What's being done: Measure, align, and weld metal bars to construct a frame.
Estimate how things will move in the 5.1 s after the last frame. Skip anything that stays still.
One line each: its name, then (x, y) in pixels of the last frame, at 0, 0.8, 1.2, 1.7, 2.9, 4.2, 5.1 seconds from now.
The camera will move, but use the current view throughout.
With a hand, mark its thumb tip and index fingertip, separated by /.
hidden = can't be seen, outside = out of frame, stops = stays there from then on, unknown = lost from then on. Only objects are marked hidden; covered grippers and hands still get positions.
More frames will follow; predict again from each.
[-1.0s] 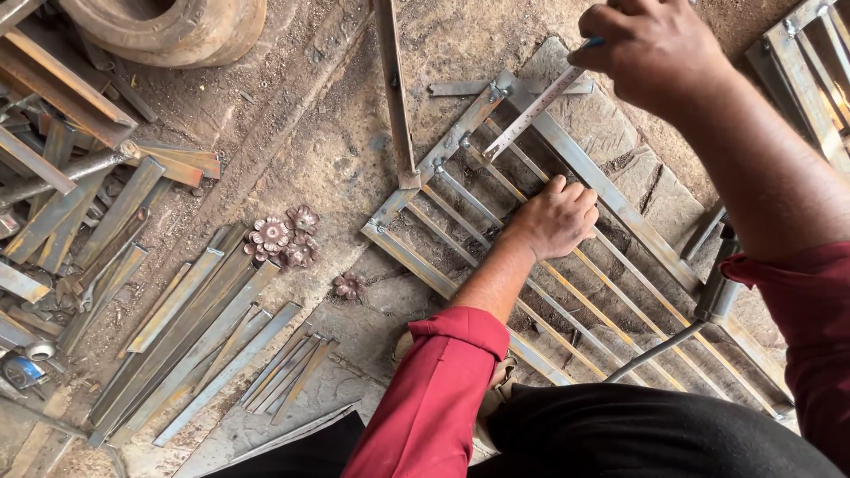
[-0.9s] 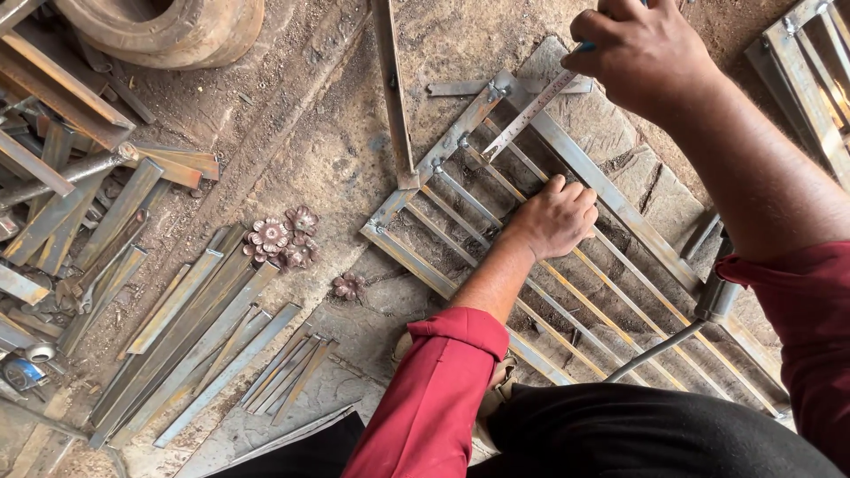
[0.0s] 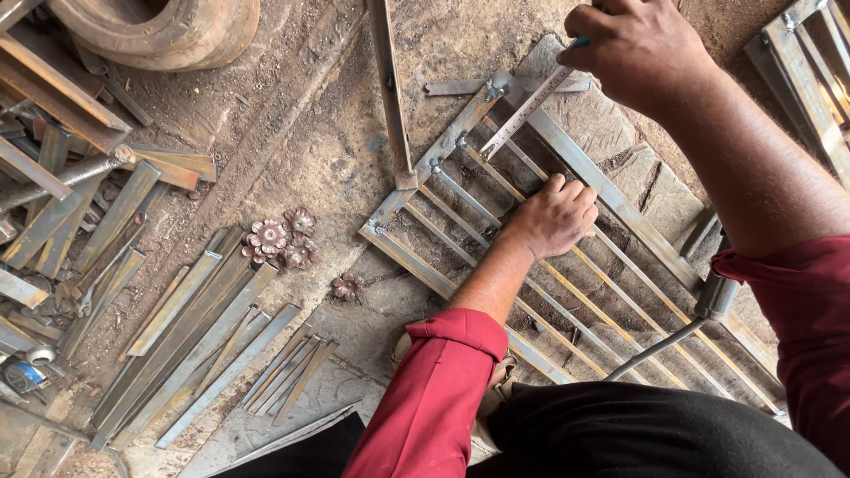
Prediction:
white tape measure: (579, 48) (614, 26) (611, 35) (558, 76) (604, 163) stops
welding electrode holder with cable: (719, 288) (719, 288) (719, 288) (719, 288) (754, 202) (513, 193) (522, 199)
left hand: (592, 234)/(572, 219) (591, 237)/(573, 221) (592, 244)/(575, 224) (594, 243)/(574, 226) (600, 234)/(585, 217) (557, 190)/(573, 184) (574, 218)/(584, 205)
right hand: (596, 54)/(563, 60) (637, 41)/(597, 41) (632, 47)/(592, 50) (573, 88)/(551, 90) (726, 189)/(811, 161) (525, 244)/(553, 157) (527, 249)/(552, 167)

